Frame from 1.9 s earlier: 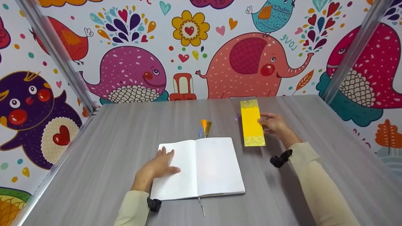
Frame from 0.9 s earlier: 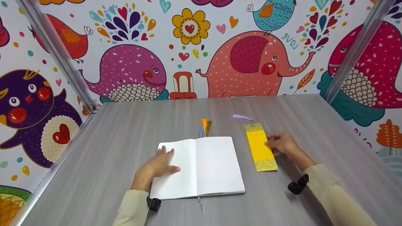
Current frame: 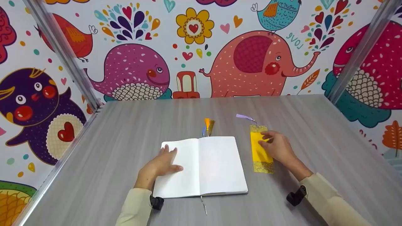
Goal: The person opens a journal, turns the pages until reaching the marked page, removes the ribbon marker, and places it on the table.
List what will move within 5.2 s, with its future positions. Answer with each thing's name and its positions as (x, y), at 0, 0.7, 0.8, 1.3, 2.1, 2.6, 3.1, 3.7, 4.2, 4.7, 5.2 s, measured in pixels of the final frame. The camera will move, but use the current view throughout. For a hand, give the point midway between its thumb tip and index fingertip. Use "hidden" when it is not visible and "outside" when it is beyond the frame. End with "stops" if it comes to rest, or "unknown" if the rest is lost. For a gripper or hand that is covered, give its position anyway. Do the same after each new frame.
right hand: (260, 141) (238, 156) (234, 159) (223, 175) (223, 187) (225, 187) (231, 173) (238, 151) (237, 152) (235, 149) (228, 145)

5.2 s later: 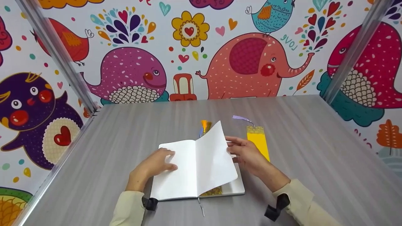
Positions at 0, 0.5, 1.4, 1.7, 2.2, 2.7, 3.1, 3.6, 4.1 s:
left hand: (175, 163) (173, 155) (157, 141) (156, 141) (167, 154) (173, 162) stops
right hand: (225, 146) (213, 144) (192, 167) (192, 173) (191, 179) unknown

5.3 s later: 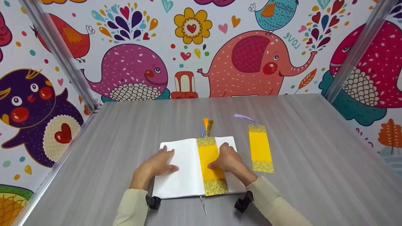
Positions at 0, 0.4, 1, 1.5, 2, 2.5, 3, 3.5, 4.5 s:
yellow bookmark with blue tassel: (211, 165) (211, 164) (215, 161) (233, 141) (256, 125) (272, 113) (281, 122) (286, 143) (285, 147)
right hand: (214, 161) (214, 163) (217, 154) (236, 136) (259, 120) (278, 110) (288, 120) (292, 139) (285, 139)

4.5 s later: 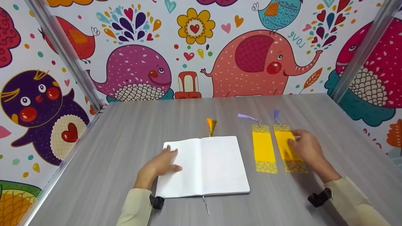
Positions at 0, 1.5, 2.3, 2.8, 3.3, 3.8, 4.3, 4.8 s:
right hand: (289, 139) (224, 178) (228, 189) (232, 186) (233, 168) (239, 153) (239, 153) (235, 149)

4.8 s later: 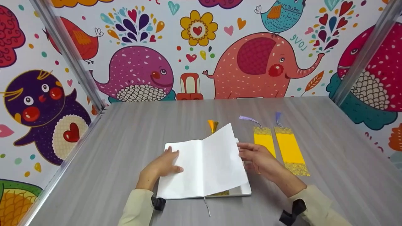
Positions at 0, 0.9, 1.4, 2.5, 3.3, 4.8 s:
yellow bookmark with orange tassel: (219, 193) (219, 193) (219, 193) (219, 193) (219, 193) (214, 166)
right hand: (237, 151) (206, 156) (198, 169) unknown

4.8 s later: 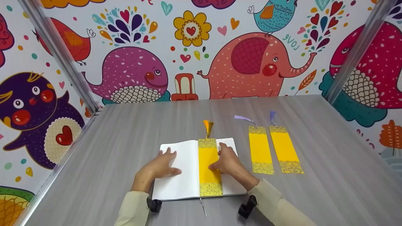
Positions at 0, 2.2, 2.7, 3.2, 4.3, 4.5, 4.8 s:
yellow bookmark with orange tassel: (210, 166) (269, 115) (289, 106) (295, 113) (308, 146) stops
right hand: (214, 158) (277, 113) (298, 108) (305, 115) (318, 150) stops

